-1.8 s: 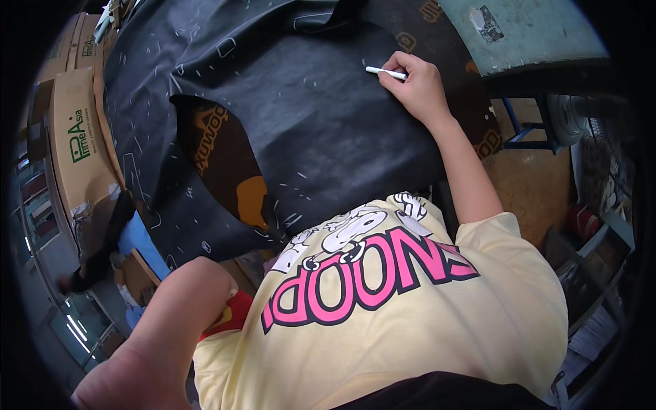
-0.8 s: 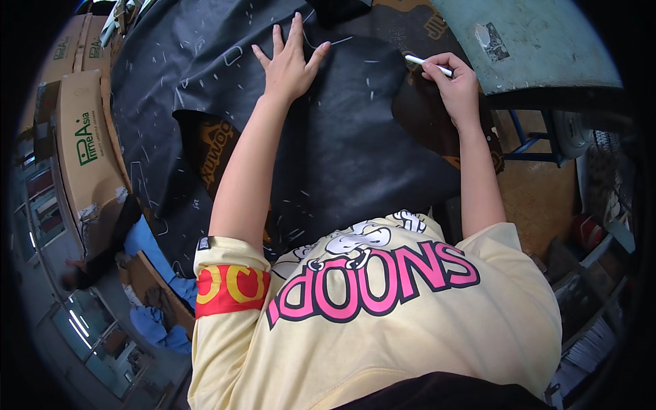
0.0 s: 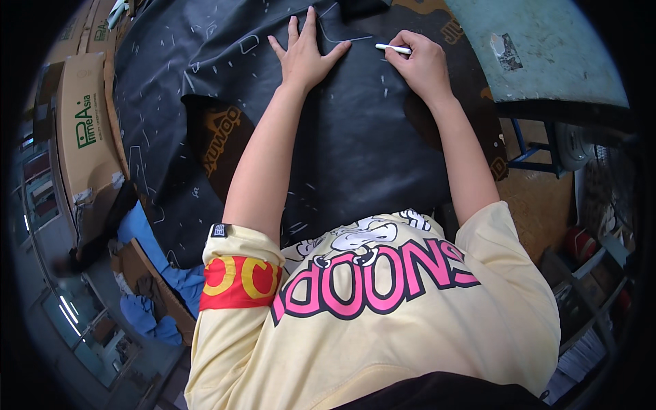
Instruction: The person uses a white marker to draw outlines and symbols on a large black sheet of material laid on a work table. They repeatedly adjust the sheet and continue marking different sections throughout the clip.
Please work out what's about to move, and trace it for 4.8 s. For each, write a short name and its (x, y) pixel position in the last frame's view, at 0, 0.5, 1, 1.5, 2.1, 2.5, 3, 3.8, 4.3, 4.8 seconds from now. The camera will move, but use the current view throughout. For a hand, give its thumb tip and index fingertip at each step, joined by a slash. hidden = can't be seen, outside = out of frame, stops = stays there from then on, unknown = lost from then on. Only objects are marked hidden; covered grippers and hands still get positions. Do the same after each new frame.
white marker: (393, 48) (420, 46) (406, 95) (368, 41) (410, 85) (393, 92) (370, 90) (326, 116) (309, 123) (392, 111)
large black leather sheet: (308, 123) (295, 126) (287, 134) (284, 131) (286, 129) (288, 128) (286, 130) (278, 133) (283, 135) (283, 126)
right hand: (388, 50)/(394, 45) (415, 44)/(419, 43) (405, 94)/(399, 95) (368, 37)/(366, 42) (403, 80)/(406, 83) (384, 91)/(390, 90) (362, 90)/(369, 89) (321, 119)/(330, 113) (303, 126)/(311, 119) (388, 111)/(395, 111)

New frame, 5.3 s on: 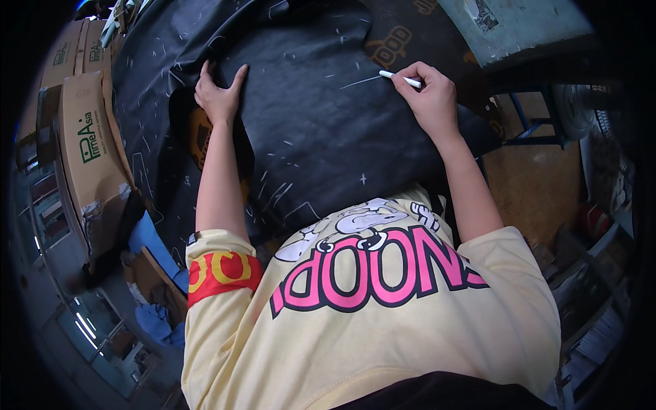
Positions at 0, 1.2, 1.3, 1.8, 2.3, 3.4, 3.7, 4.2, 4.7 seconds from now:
white marker: (400, 79) (415, 47) (416, 52) (354, 60) (361, 60) (321, 150) (292, 142) (284, 150) (448, 52)
large black leather sheet: (272, 123) (277, 113) (278, 112) (281, 117) (283, 124) (271, 128) (269, 128) (283, 121) (279, 112)
left hand: (246, 68)/(207, 62) (248, 42)/(210, 33) (292, 50)/(267, 26) (295, 47)/(260, 31) (291, 43)/(259, 27) unknown
right hand: (394, 79)/(402, 79) (413, 43)/(414, 46) (414, 49)/(417, 51) (348, 61)/(354, 57) (351, 60)/(355, 59) (317, 151)/(324, 147) (288, 146)/(295, 140) (279, 151)/(285, 142) (441, 47)/(440, 48)

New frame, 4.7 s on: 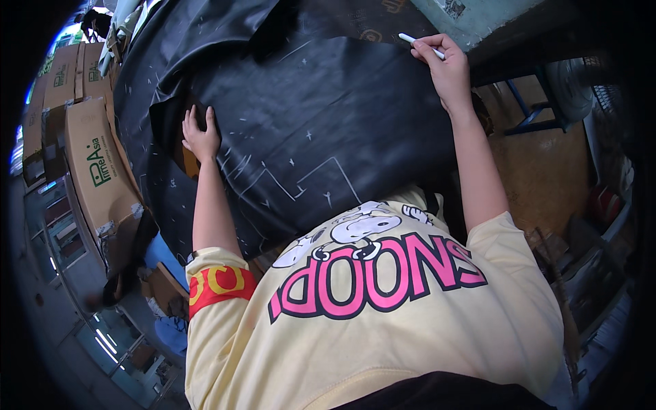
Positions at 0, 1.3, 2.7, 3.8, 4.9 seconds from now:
white marker: (421, 46) (431, 23) (411, 63) (362, 45) (400, 36)
large black leather sheet: (266, 128) (261, 133) (258, 133) (246, 150) (269, 125)
left hand: (211, 109)/(194, 106) (370, 93)/(340, 37) (246, 71)/(215, 62) unknown
right hand: (413, 43)/(413, 44) (429, 27)/(436, 37) (418, 65)/(412, 65) (362, 48)/(362, 50) (394, 37)/(395, 38)

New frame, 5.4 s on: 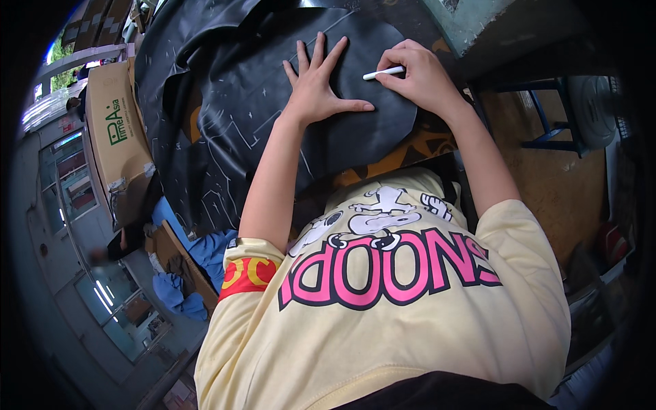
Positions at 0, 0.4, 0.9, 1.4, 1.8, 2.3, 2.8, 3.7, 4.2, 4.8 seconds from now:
white marker: (383, 73) (395, 96) (387, 98) (387, 105) (430, 53) (407, 43) (393, 36) (402, 34) (392, 54) (408, 30)
large black leather sheet: (256, 108) (256, 108) (256, 108) (256, 108) (248, 119) (255, 117) (239, 114) (251, 117) (254, 112) (256, 103)
left hand: (367, 114)/(345, 42) (359, 118)/(345, 42) (355, 87)/(345, 44) (236, 84)/(233, 70) (191, 176)/(188, 170) (205, 194)/(196, 204) (262, 122)/(256, 108) (393, 99)/(361, 46) (392, 101)/(366, 50) (389, 102)/(365, 39)
right hand: (381, 77)/(385, 72) (392, 101)/(397, 95) (387, 101)/(392, 95) (386, 105)/(389, 102) (426, 47)/(425, 52) (401, 40)/(402, 42) (395, 31)/(396, 39) (399, 27)/(408, 30) (386, 54)/(398, 53) (397, 29)/(402, 34)

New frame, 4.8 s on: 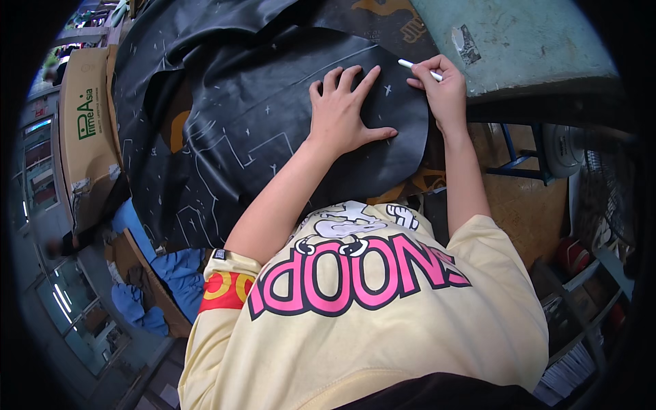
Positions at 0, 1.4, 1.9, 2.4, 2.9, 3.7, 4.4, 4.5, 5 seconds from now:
white marker: (420, 70) (444, 112) (451, 108) (427, 110) (443, 101) (439, 103) (371, 77) (355, 91) (326, 111)
large black leather sheet: (256, 118) (247, 140) (251, 128) (251, 110) (252, 126) (247, 133) (219, 91) (233, 105) (235, 150)
left hand: (389, 134)/(378, 71) (202, 132)/(196, 120) (180, 191)/(170, 189) (178, 189)/(167, 187) (180, 190)/(169, 189) (158, 225)/(162, 229) (175, 257)/(180, 256) (178, 264)/(184, 266) (157, 254)/(156, 260)
right hand: (410, 67)/(413, 72) (440, 106)/(441, 111) (446, 101)/(446, 104) (424, 108)/(429, 109) (438, 96)/(437, 97) (444, 97)/(443, 115) (386, 77)/(382, 68) (362, 88)/(358, 80) (328, 106)/(329, 110)

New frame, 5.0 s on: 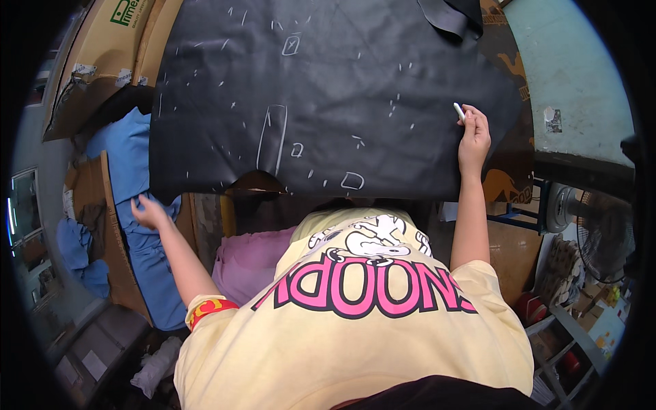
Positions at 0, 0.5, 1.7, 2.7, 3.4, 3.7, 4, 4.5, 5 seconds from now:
white marker: (460, 113) (463, 96) (411, 8) outside outside outside outside outside outside
large black leather sheet: (323, 102) (321, 90) (336, 64) (325, 69) stops
left hand: (135, 199)/(129, 206) (259, 46)/(243, 42) (254, 58)/(233, 52) (253, 59)/(232, 53) unknown
right hand: (469, 110)/(459, 113) (472, 91)/(459, 88) (421, 1)/(413, 10) outside outside outside outside outside outside

